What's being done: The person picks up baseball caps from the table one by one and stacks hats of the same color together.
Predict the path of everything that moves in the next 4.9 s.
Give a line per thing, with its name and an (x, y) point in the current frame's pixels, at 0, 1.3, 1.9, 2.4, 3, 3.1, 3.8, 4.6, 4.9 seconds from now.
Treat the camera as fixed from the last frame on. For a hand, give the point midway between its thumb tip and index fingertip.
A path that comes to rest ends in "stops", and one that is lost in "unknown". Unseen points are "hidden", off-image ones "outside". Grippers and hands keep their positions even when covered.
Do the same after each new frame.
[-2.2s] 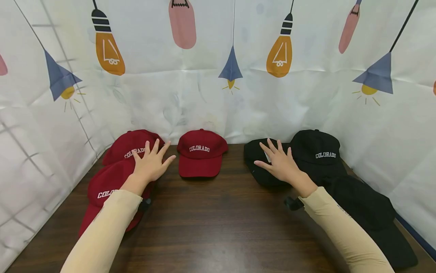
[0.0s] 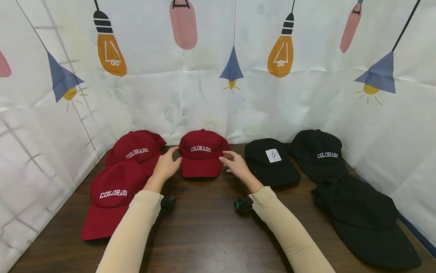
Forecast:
left hand: (171, 153) (171, 156) (169, 156) (169, 155) (170, 155) (170, 155) (172, 159) (171, 164) (171, 166)
right hand: (214, 156) (215, 157) (215, 156) (215, 155) (218, 152) (218, 153) (220, 155) (221, 162) (221, 165)

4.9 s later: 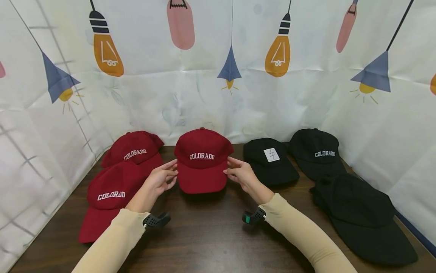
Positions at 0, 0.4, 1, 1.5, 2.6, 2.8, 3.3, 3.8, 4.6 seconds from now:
red Colorado baseball cap: (202, 161) (202, 165) (201, 169) (201, 177) (198, 193) (198, 197) (197, 203) (195, 210) (195, 210)
left hand: (169, 166) (170, 171) (168, 175) (167, 179) (163, 194) (162, 197) (160, 203) (158, 207) (158, 208)
right hand: (220, 165) (220, 170) (220, 174) (221, 181) (220, 195) (220, 198) (218, 206) (218, 212) (219, 213)

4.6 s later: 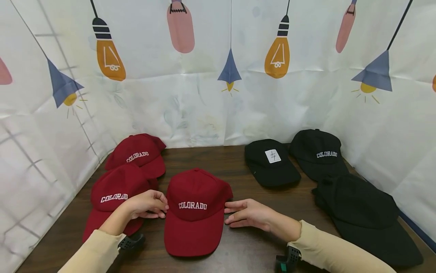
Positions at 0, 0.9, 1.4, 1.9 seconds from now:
left hand: (160, 209) (156, 207) (150, 195) (125, 179)
right hand: (220, 214) (224, 210) (211, 207) (183, 212)

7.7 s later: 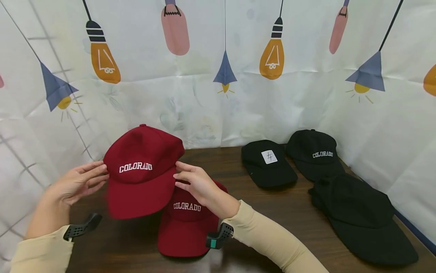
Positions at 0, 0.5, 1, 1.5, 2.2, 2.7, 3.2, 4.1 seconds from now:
red Colorado baseball cap: (142, 171) (154, 167) (165, 165) (173, 168) (184, 170) (187, 172) (191, 175) (192, 185)
left hand: (95, 166) (108, 163) (121, 162) (131, 167) (146, 169) (153, 172) (157, 175) (158, 184)
right hand: (167, 170) (180, 166) (189, 165) (196, 170) (208, 172) (210, 175) (213, 181) (214, 189)

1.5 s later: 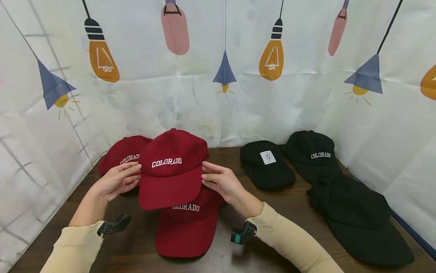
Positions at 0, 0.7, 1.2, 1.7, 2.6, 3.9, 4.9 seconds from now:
red Colorado baseball cap: (172, 168) (183, 170) (186, 172) (190, 175) (191, 185) (190, 198) (189, 203)
left hand: (130, 167) (145, 169) (151, 172) (156, 175) (157, 184) (157, 190) (155, 200)
right hand: (195, 170) (207, 172) (209, 175) (212, 181) (213, 189) (211, 206) (211, 208)

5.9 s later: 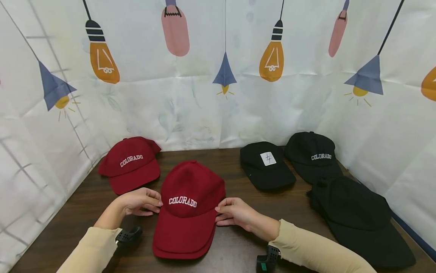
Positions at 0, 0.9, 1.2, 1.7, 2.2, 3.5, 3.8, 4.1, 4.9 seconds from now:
left hand: (154, 206) (154, 210) (153, 210) (153, 210) (146, 202) (101, 173) stops
right hand: (209, 213) (208, 214) (208, 213) (208, 211) (213, 207) (128, 194) (122, 187) (121, 186) (133, 184)

